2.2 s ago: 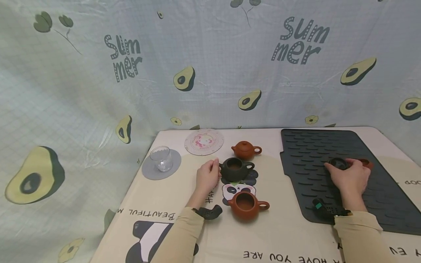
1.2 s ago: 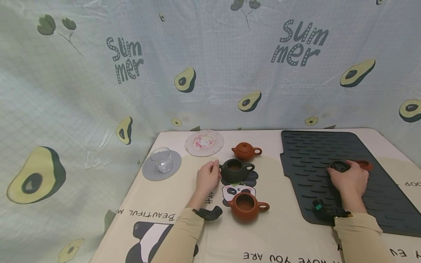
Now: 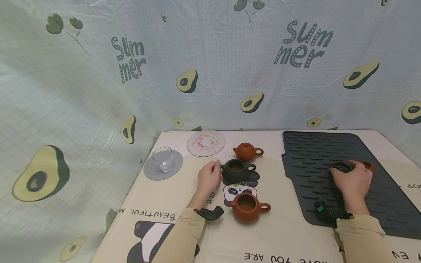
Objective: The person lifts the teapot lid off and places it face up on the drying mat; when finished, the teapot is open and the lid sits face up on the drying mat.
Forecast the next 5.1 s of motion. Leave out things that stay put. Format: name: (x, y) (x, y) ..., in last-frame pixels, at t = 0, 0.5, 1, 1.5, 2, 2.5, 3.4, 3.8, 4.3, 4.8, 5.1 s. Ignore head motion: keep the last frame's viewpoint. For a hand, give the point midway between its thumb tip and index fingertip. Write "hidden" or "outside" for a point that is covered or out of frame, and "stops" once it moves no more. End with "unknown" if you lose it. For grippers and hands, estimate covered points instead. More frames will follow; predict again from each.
left hand: (218, 166) (218, 166) (217, 166) (217, 166) (220, 161) (225, 149) (230, 154) stops
right hand: (343, 166) (343, 164) (339, 160) (317, 151) (278, 142) (252, 147) (246, 144) (243, 145) (240, 147) stops

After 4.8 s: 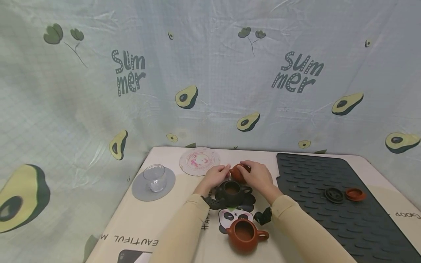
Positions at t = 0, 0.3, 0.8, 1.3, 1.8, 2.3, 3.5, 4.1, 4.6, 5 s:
red clay teapot lid: (240, 168) (240, 168) (240, 167) (244, 166) (252, 167) (259, 173) (268, 174) (272, 173) (278, 173) (281, 173)
right hand: (237, 165) (237, 164) (238, 164) (243, 161) (253, 162) (260, 168) (270, 169) (274, 168) (279, 167) (281, 167)

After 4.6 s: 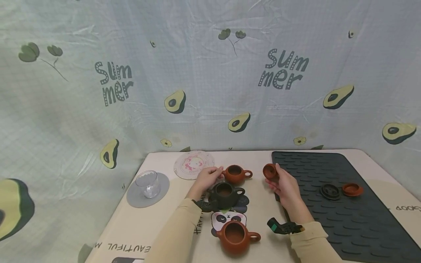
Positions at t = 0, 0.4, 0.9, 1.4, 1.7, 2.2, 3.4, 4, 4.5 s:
red clay teapot lid: (270, 172) (274, 172) (278, 172) (283, 172) (291, 173) (293, 176) (296, 181) (297, 180) hidden
right hand: (271, 166) (273, 166) (278, 166) (286, 167) (284, 169) (287, 177) (293, 181) (292, 176) (281, 171)

